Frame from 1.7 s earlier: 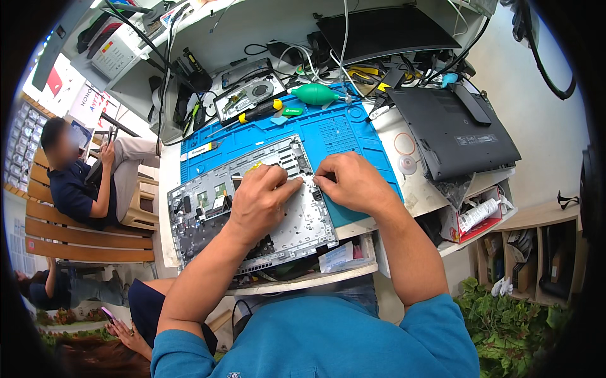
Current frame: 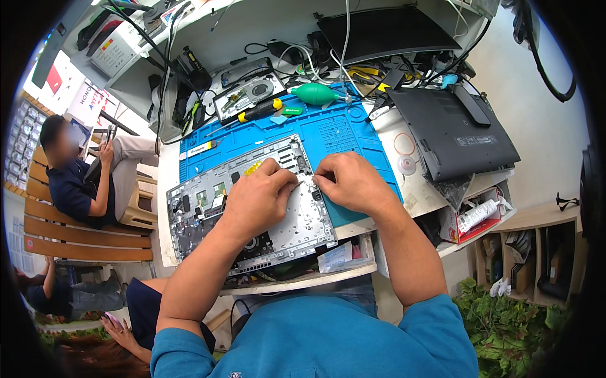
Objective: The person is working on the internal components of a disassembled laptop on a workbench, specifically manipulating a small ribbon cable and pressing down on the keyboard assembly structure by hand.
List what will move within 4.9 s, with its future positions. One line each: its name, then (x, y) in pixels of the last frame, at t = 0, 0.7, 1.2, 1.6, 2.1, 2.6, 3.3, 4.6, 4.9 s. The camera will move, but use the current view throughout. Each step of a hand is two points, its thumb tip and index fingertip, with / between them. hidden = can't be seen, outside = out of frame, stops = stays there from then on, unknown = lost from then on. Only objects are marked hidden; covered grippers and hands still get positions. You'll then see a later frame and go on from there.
slim silver craft knife: hidden (273, 182) (273, 187) (276, 189) (283, 194) hidden hidden hidden hidden
left hand: (292, 188)/(292, 185) (284, 183)/(287, 177) (279, 189)/(288, 184) (281, 192)/(291, 185) (289, 194)/(297, 189) (293, 213)/(304, 208) (285, 210)/(308, 206) (295, 217)/(308, 211) (296, 219)/(309, 213)

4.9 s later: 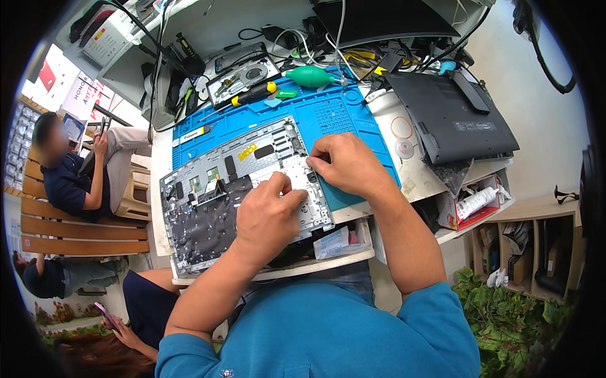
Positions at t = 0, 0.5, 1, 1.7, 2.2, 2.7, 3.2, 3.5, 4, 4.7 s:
left hand: (291, 203)/(304, 197) (287, 202)/(304, 194) (289, 209)/(303, 202) (280, 198)/(295, 187) (279, 202)/(291, 195) (296, 208)/(303, 202) (298, 215)/(305, 210) (291, 221)/(299, 215) (293, 227)/(300, 221) (259, 176)/(262, 169)

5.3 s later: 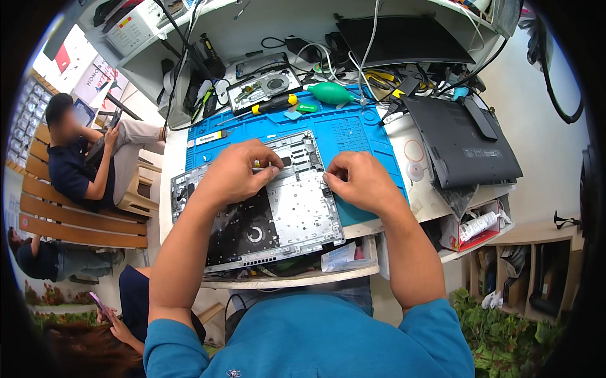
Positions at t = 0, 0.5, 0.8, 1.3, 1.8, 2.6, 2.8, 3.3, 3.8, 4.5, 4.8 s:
slim silver craft knife: (261, 169) (265, 163) (224, 121) (237, 134) (235, 138) (235, 138) (235, 138) (235, 138) (246, 136) (267, 159) (274, 175)
flat metal pry tool with white label: (207, 138) (207, 138) (209, 138) (212, 137) (215, 137) (184, 96) (237, 118) (223, 130) (221, 131) stops
left hand: (275, 173)/(277, 167) (277, 166)/(280, 156) (239, 122)/(241, 109) (241, 139)/(247, 128) (210, 142)/(212, 135) (186, 107)/(190, 81) (247, 127)/(253, 118) (214, 130)/(216, 119) (242, 138)/(239, 132) (273, 161)/(271, 155) (278, 180)/(279, 169)

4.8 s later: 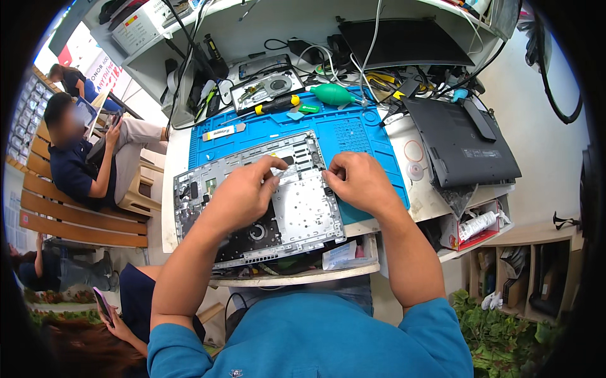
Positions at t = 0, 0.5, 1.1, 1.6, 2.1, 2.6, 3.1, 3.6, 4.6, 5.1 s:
silver laptop keyboard chassis: (259, 204) (254, 204) (246, 197) (272, 175) (270, 147) (257, 153) stops
slim silver craft knife: (275, 175) (157, 205) (148, 180) (269, 72) (268, 67) (248, 206) hidden hidden hidden hidden
left hand: (278, 179)/(280, 168) (167, 204)/(162, 210) (157, 185)/(159, 175) (261, 84)/(272, 76) (271, 72)/(271, 73) (249, 209)/(255, 197) (254, 219)/(266, 211) stops
right hand: (327, 176)/(335, 178) (328, 180)/(332, 174) (345, 193)/(346, 186) (286, 266)/(277, 267) (273, 241)/(266, 228) (307, 240)/(304, 224) (304, 226)/(309, 213) (296, 241)/(292, 231) (296, 240)/(288, 224) (295, 239)/(287, 224)

